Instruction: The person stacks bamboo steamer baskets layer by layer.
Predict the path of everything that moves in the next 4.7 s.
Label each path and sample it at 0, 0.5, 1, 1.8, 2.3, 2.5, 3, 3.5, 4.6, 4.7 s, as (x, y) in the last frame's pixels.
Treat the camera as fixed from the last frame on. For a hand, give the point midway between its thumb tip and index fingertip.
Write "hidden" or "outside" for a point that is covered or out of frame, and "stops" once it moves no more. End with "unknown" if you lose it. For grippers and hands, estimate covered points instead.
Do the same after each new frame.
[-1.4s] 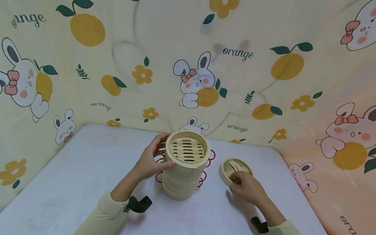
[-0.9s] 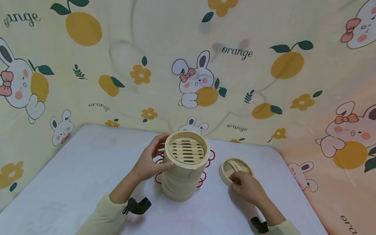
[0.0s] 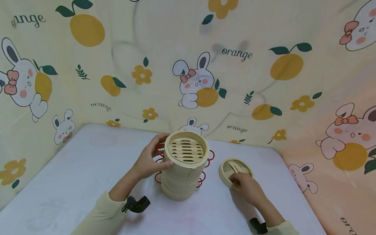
round bamboo steamer lid: (236, 173) (236, 173) (236, 174) (237, 159) (236, 138) (229, 136) (215, 133) (199, 136) (191, 142) (191, 142)
right hand: (233, 184) (234, 184) (234, 185) (241, 169) (242, 152) (235, 152) (225, 152) (212, 154) (204, 159) (204, 159)

